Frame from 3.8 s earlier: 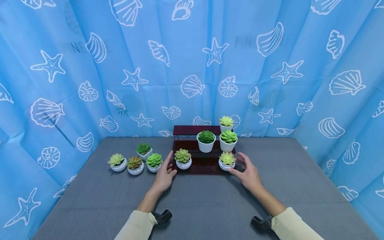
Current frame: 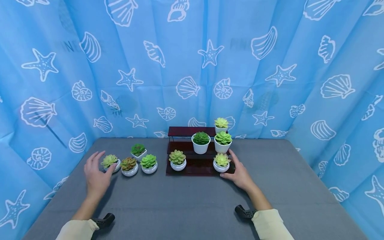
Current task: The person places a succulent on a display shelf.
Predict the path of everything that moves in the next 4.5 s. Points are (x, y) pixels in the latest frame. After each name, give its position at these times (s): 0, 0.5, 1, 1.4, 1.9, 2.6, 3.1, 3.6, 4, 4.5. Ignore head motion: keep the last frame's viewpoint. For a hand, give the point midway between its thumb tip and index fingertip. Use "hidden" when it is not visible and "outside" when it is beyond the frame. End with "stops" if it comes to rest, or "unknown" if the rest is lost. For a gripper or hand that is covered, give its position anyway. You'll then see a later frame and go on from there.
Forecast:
pale green succulent in round white pot: (111, 163) (111, 163) (110, 163) (110, 163) (110, 164) (110, 161) (117, 160) (133, 164) (151, 171) (172, 179)
left hand: (114, 158) (113, 161) (112, 162) (112, 163) (110, 165) (112, 161) (120, 160) (136, 164) (154, 170) (175, 179)

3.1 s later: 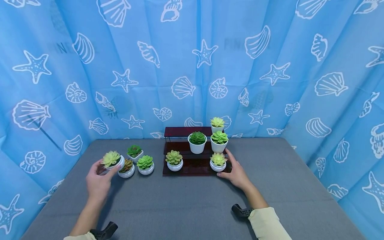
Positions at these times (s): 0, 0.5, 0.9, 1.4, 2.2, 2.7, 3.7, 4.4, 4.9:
pale green succulent in round white pot: (113, 161) (128, 165) (147, 172) (168, 180) (192, 170) (197, 167) (198, 165) stops
left hand: (116, 162) (132, 165) (151, 171) (172, 179) (196, 170) (201, 168) (197, 170) (210, 181) (207, 176)

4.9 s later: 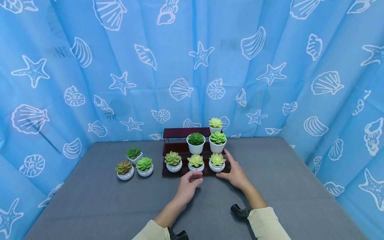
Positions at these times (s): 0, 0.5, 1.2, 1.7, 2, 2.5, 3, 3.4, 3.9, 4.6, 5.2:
reddish-brown succulent in round white pot: (125, 170) (125, 170) (125, 170) (125, 170) (125, 170) (125, 170) (125, 170) (125, 170) (125, 170) (125, 170) (126, 160)
left hand: (206, 176) (206, 176) (192, 173) (171, 177) (162, 176) (149, 169) (142, 167) (135, 165) (131, 165) (129, 168) (131, 157)

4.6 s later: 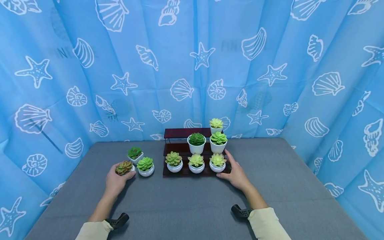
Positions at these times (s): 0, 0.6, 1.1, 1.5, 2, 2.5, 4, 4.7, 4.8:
reddish-brown succulent in round white pot: (125, 170) (126, 159) (141, 144) (153, 141) (163, 144) (165, 143) (173, 143) stops
left hand: (130, 168) (132, 157) (146, 143) (158, 141) (168, 144) (167, 143) (160, 144) (149, 156) (149, 157)

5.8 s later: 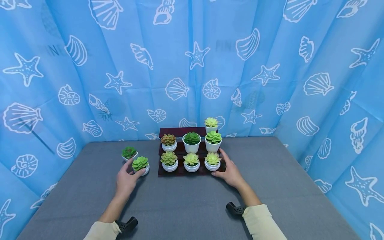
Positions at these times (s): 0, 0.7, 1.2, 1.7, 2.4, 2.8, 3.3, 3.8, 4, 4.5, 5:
bright green succulent in round white pot: (140, 166) (141, 165) (142, 152) (145, 138) (154, 127) (160, 127) (164, 126) (172, 126) (175, 126) (182, 126) (185, 125)
left hand: (142, 164) (144, 166) (145, 153) (148, 138) (157, 127) (163, 127) (164, 127) (172, 127) (175, 128) (182, 129) (186, 129)

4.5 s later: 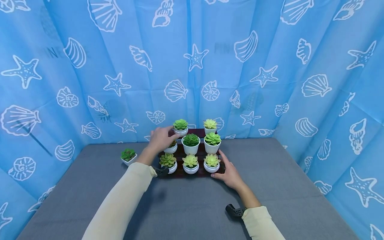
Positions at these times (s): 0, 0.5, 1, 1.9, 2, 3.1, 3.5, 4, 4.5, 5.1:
bright green succulent in round white pot: (181, 127) (184, 127) (186, 127) (186, 127) stops
left hand: (181, 130) (185, 131) (187, 131) (191, 136) (191, 135) (193, 142) (195, 141) (191, 141) (182, 137) (168, 141)

